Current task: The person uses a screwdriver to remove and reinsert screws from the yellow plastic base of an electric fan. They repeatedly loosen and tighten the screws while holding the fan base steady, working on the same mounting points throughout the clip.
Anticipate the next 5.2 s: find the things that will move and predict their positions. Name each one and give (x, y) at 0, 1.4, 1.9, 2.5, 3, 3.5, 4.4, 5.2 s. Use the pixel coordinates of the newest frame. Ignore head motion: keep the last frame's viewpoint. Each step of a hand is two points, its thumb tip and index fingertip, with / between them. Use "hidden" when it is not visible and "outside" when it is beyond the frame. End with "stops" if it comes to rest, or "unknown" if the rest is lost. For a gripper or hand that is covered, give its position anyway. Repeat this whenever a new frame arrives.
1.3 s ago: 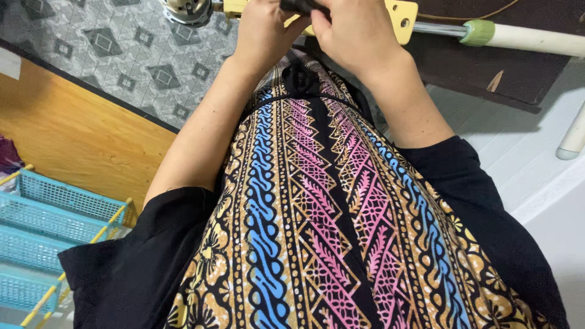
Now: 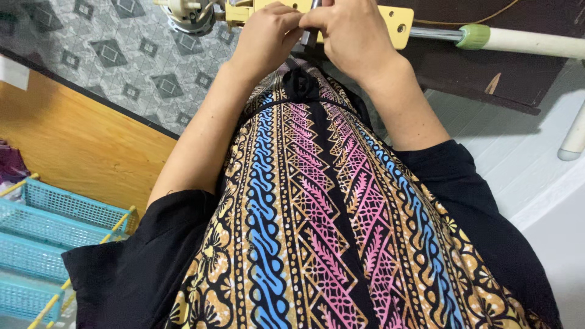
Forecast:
dark T-handle screwdriver: (313, 22) (302, 13) (295, 8) (300, 10) (307, 14) (311, 19) (302, 6) (306, 22)
left hand: (302, 31)/(303, 22) (301, 30)/(301, 20) (306, 28)/(301, 20) (309, 22)/(301, 14) (308, 27)/(305, 19) (304, 25)/(297, 19) (302, 31)/(303, 22) (306, 33)/(312, 13)
right hand: (325, 25)/(302, 19) (320, 24)/(312, 16) (303, 8)/(326, 4) (313, 11)/(326, 10) (312, 18)/(311, 8) (321, 23)/(306, 16) (323, 27)/(317, 20) (329, 23)/(314, 12)

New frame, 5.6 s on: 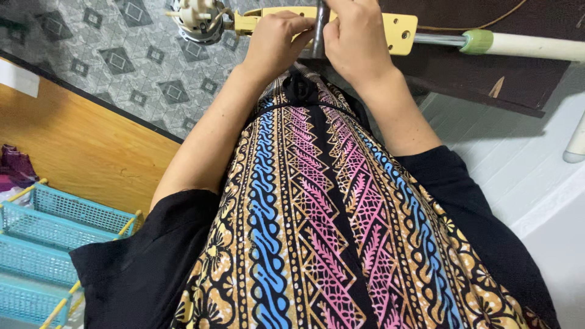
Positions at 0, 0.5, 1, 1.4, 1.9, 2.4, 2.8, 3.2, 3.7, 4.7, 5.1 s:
dark T-handle screwdriver: (321, 27) (307, 25) (310, 35) (298, 27) (299, 39) (297, 34) (308, 25) (300, 36) (327, 22) (363, 48) (345, 49)
fan stand with yellow housing and motor: (393, 33) (388, 26) (386, 36) (388, 30) (383, 34) (380, 40) (381, 42) (385, 41) (390, 35) stops
left hand: (312, 36)/(314, 25) (300, 41)/(303, 28) (300, 47)/(306, 36) (303, 40)/(303, 30) (293, 46)/(299, 31) (300, 46)/(298, 36) (303, 49)/(302, 40) (308, 49)/(305, 39) (306, 47)/(310, 31) (297, 49)/(297, 48) (299, 51)/(295, 46)
right hand: (336, 19)/outside (322, 31)/(313, 16) (320, 38)/(299, 30) (306, 38)/(305, 11) (315, 33)/(293, 26) (307, 41)/(300, 13) (311, 45)/(300, 35) (320, 40)/(309, 29) (331, 37)/(333, 2) (351, 51)/(359, 48) (336, 55)/(344, 49)

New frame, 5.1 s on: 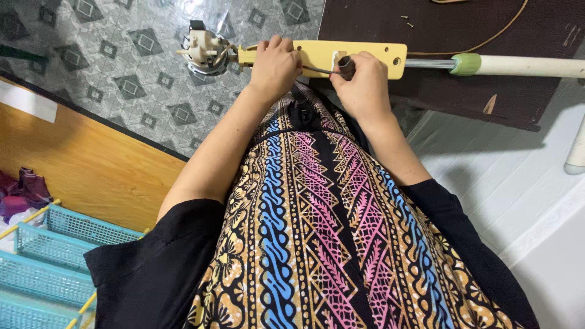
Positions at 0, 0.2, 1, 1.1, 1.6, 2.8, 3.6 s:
dark T-handle screwdriver: (342, 69) (332, 69) (345, 58) (335, 58) (373, 51) (404, 37) (335, 76)
fan stand with yellow housing and motor: (382, 57) (383, 58) (384, 57) (384, 57) (384, 57) (384, 57) (374, 86)
left hand: (299, 71)/(296, 67) (299, 68)/(293, 60) (292, 51)/(292, 43) (294, 45)/(296, 37) (338, 6)/outside (359, 46)/(362, 34) (278, 98)/(281, 60)
right hand: (333, 75)/(341, 69) (327, 76)/(335, 64) (338, 62)/(338, 60) (333, 63)/(333, 62) (364, 48)/(370, 42) (390, 36)/(394, 26) (330, 79)/(342, 78)

